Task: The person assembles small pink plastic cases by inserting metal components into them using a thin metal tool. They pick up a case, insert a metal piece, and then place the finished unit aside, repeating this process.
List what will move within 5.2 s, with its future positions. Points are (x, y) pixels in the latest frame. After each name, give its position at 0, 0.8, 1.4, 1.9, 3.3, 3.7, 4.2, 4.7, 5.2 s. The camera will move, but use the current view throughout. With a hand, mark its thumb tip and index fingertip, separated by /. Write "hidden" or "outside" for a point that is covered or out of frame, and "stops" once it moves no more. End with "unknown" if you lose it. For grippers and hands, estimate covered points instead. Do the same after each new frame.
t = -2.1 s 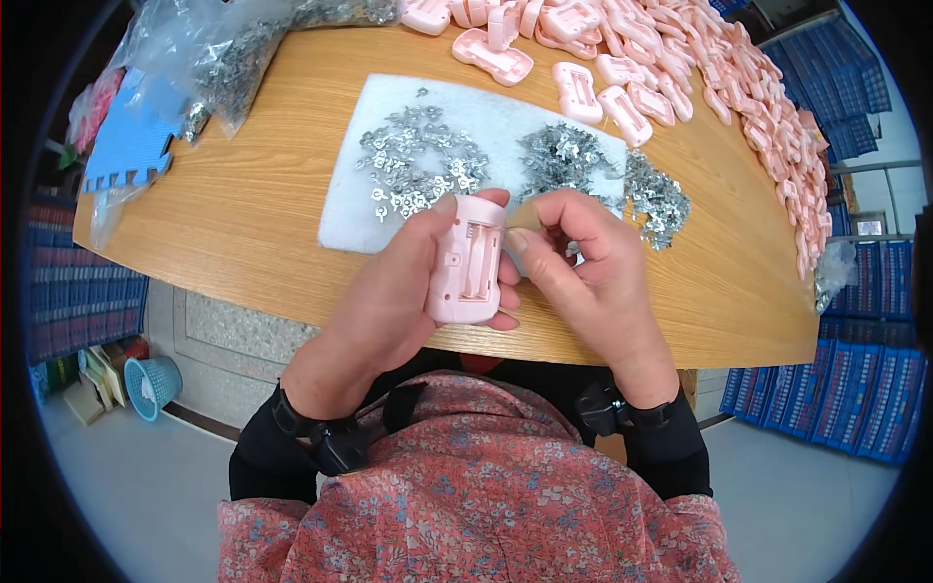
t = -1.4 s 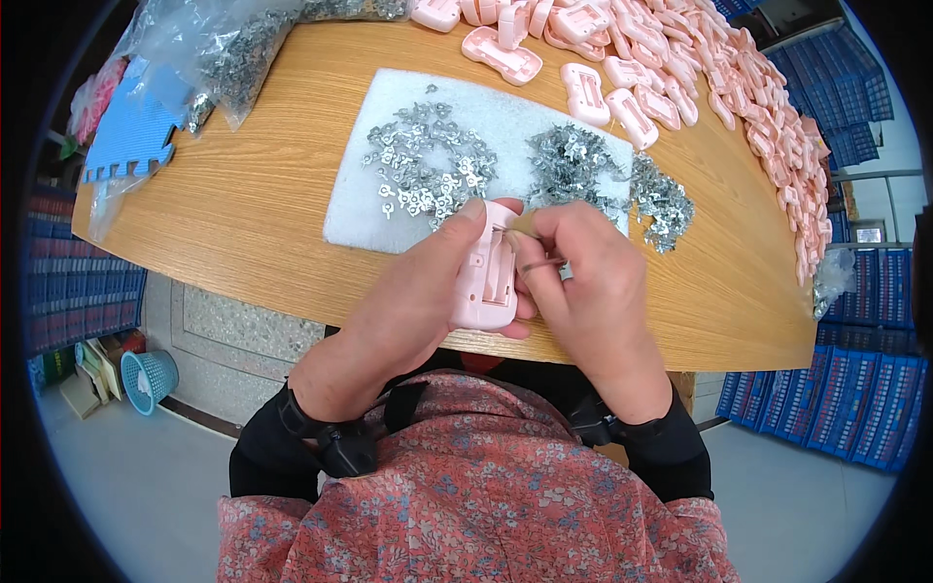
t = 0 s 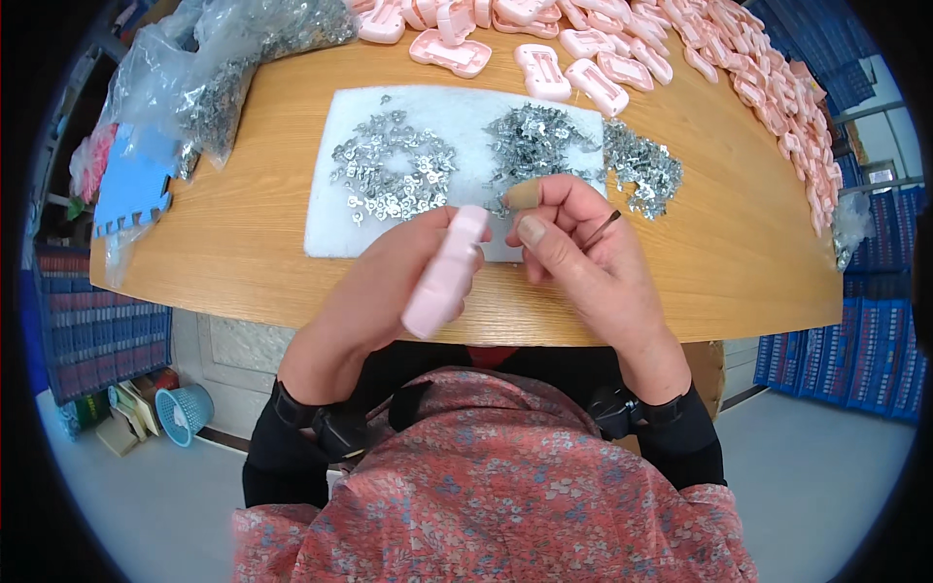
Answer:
pink plastic case: (445, 273) (434, 257) (573, 239) (573, 310) (531, 308) (534, 306) (528, 307) (564, 253) (581, 235)
thin metal tool: (601, 227) (595, 225) (638, 297) (667, 302) (642, 240) (633, 231) (634, 214) (678, 256) (667, 276)
left hand: (465, 235)/(483, 241) (437, 203)/(505, 228) (529, 219)/(546, 189) (597, 298)/(600, 280) (562, 300)/(570, 284) (565, 295)/(573, 279) (560, 295)/(568, 281) (605, 257)/(600, 216) (619, 248)/(617, 194)
right hand: (521, 232)/(514, 205) (523, 235)/(521, 206) (584, 290)/(613, 246) (620, 298)/(628, 270) (646, 239)/(647, 228) (633, 239)/(635, 231) (642, 214)/(642, 204) (643, 240)/(656, 236) (632, 263)/(641, 258)

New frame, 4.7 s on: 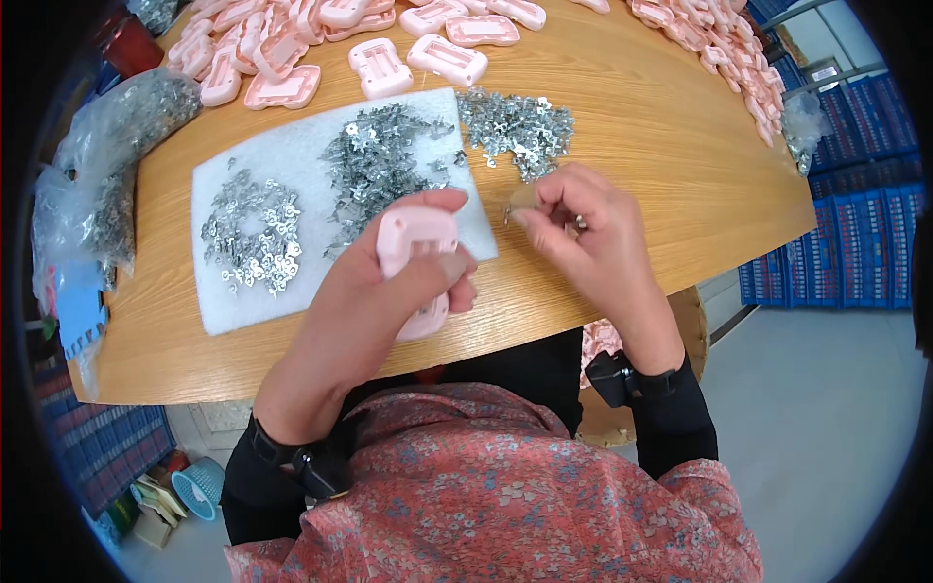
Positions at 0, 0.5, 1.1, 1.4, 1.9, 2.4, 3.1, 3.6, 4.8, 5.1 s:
pink plastic case: (417, 270) (436, 240) (434, 280) (435, 286) (450, 298) (446, 310) (463, 313) (389, 292) (395, 292) (400, 300)
thin metal tool: (576, 223) (561, 255) (528, 255) (504, 263) (534, 257) (517, 256) (516, 262) (516, 266) (464, 268) (498, 272)
small metal contact: (509, 214) (489, 234) (458, 244) (454, 255) (458, 267) (452, 275) hidden hidden hidden hidden
left hand: (459, 262)/(459, 209) (481, 244)/(473, 177) (403, 196)/(474, 212) (403, 203)/(474, 221) (425, 217)/(485, 248) (422, 223)/(494, 262) (450, 277)/(468, 252) (392, 237)/(448, 245) (391, 237)/(433, 247) (395, 243)/(445, 261)
right hand: (526, 217)/(541, 209) (510, 252)/(520, 243) (482, 262)/(486, 243) (479, 268)/(489, 251) (481, 268)/(497, 255) (467, 274)/(459, 261) (478, 255)/(477, 236) (449, 266)/(458, 235) (426, 289)/(436, 250) (433, 275)/(434, 243)

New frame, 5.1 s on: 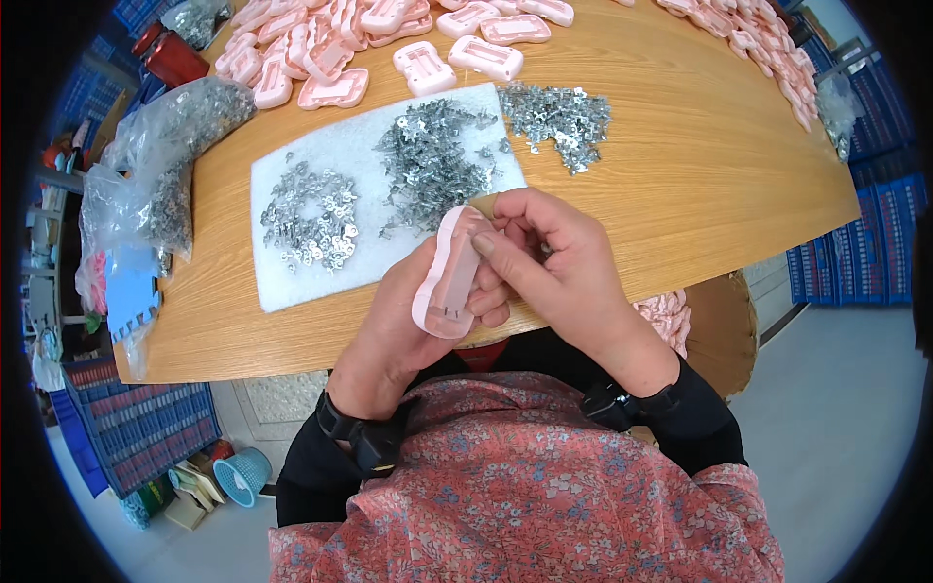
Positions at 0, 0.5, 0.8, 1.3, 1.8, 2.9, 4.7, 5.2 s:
pink plastic case: (450, 271) (462, 292) (490, 317) (637, 337) hidden hidden hidden hidden
pink plastic case: (329, 55) (329, 55) (329, 55) (329, 55) (329, 55) (395, 75) (421, 265) (435, 237)
thin metal tool: (542, 245) (566, 251) (591, 265) (728, 317) hidden hidden (520, 149) (541, 206)
small metal contact: hidden hidden hidden hidden hidden hidden (500, 152) (473, 203)
left hand: (446, 219)/(493, 235) (472, 242)/(513, 260) (500, 270)/(552, 288) (513, 300)/(564, 312) (407, 244)/(441, 241) (349, 86)/(357, 75) (440, 225)/(467, 209) (465, 218)/(464, 176)
right hand: (481, 247)/(482, 220) (500, 262)/(501, 239) (526, 286)/(521, 263) (676, 321)/(674, 309) (722, 323)/(719, 324) (592, 205)/(582, 171) (516, 153)/(518, 136) (483, 211)/(504, 203)

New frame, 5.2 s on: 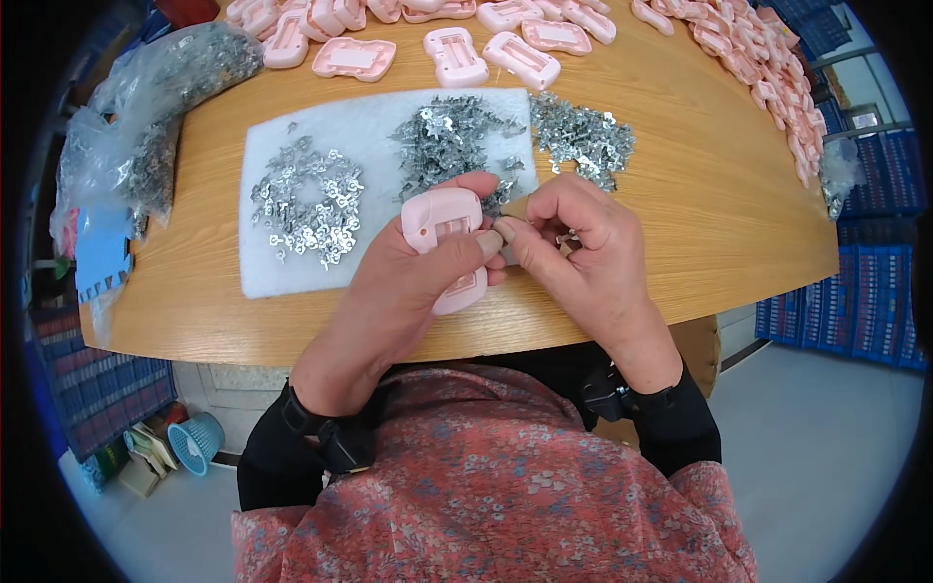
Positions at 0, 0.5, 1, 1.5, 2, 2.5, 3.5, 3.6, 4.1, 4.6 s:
pink plastic case: (446, 248) (434, 252) (437, 245) (442, 244) (453, 269) (458, 279) (482, 284) (460, 269) (418, 266) (416, 267)
thin metal tool: (566, 239) (540, 271) (571, 216) (582, 220) (532, 261) (535, 273) (596, 229) (602, 225) (546, 234) (540, 230)
small metal contact: (496, 222) (487, 234) (495, 232) (524, 218) (469, 245) (476, 255) hidden hidden hidden hidden
left hand: (488, 239)/(486, 187) (474, 239)/(480, 192) (483, 236)/(479, 183) (418, 165)/(492, 175) (424, 179)/(504, 200) (442, 193)/(505, 232) (471, 257)/(484, 219) (455, 232)/(487, 227) (425, 225)/(486, 229) (420, 222)/(483, 230)
right hand: (505, 232)/(528, 228) (502, 244)/(516, 237) (509, 241)/(505, 228) (531, 223)/(524, 214) (492, 259)/(493, 234) (489, 258)/(501, 245) (509, 241)/(501, 226) (522, 228)/(509, 213) (476, 248)/(479, 211) (470, 245)/(482, 227)

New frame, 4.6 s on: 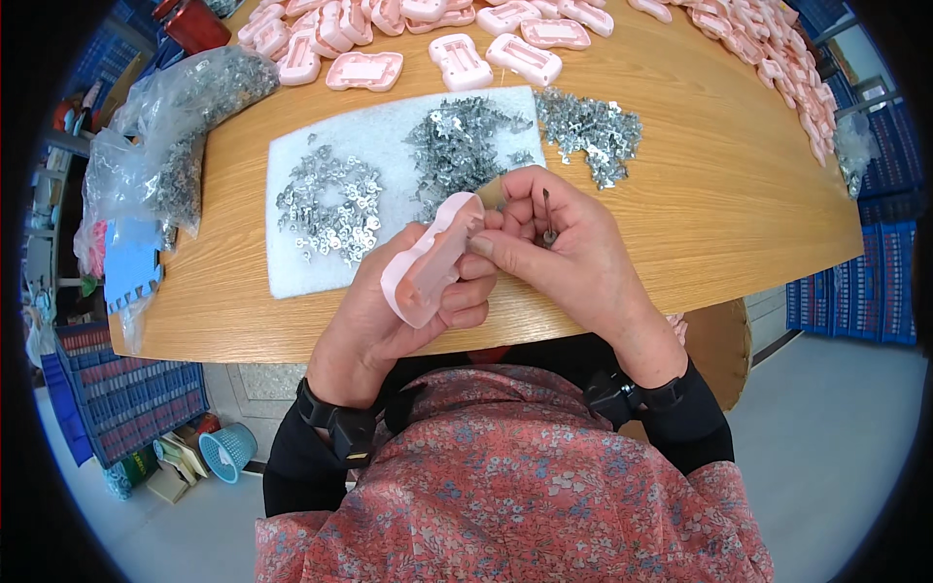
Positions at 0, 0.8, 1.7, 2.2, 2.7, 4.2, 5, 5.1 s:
pink plastic case: (433, 259) (434, 265) (553, 214) (421, 348) (379, 325) (324, 289) (339, 245) (348, 241)
thin metal tool: (548, 216) (556, 199) (660, 233) (585, 238) (412, 248) (391, 185) (430, 173) (435, 182)
left hand: (433, 215)/(494, 220) (430, 212)/(483, 222) (494, 222)/(498, 186) (428, 328)/(473, 304) (378, 316)/(427, 270) (317, 264)/(340, 220) (357, 227)/(350, 177) (372, 233)/(360, 180)
right hand: (481, 234)/(493, 218) (482, 235)/(498, 232) (586, 231)/(584, 191) (523, 246)/(519, 211) (429, 225)/(416, 216) (401, 187)/(393, 176) (382, 213)/(387, 210) (393, 222)/(397, 217)

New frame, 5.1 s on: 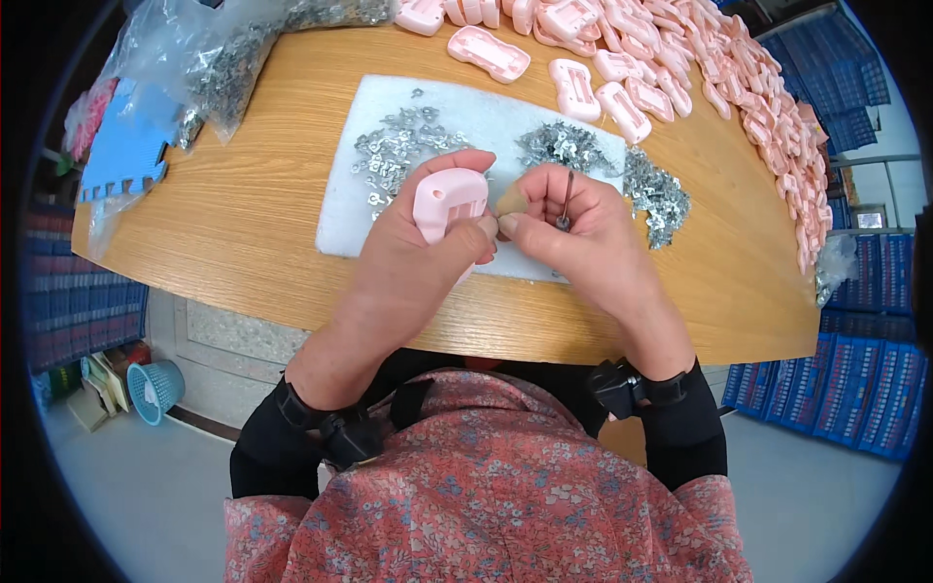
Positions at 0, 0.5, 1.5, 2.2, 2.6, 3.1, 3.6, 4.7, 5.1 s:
pink plastic case: (450, 219) (456, 203) (484, 258) (480, 254) (443, 225) (455, 233) (492, 252) (453, 283) (475, 290)
thin metal tool: (567, 200) (591, 190) (568, 233) (596, 234) (522, 272) (631, 275) (606, 271) (582, 279) (550, 299)
small metal contact: (496, 222) (515, 220) (492, 219) (523, 221) hidden hidden hidden (504, 264) (498, 260)
left hand: (492, 223)/(480, 162) (505, 220)/(494, 154) (446, 176)/(527, 210) (445, 173)/(531, 191) (399, 151)/(494, 159) (411, 156)/(505, 164) (418, 157)/(513, 179) (427, 217)/(498, 230) (453, 224)/(517, 238)
right hand: (511, 219)/(510, 215) (528, 216)/(526, 212) (511, 226)/(511, 214) (542, 231)/(539, 229) (532, 259)/(537, 251) (593, 259)/(601, 253) (532, 280)/(525, 261) (521, 270)/(526, 262) (514, 270)/(522, 262)

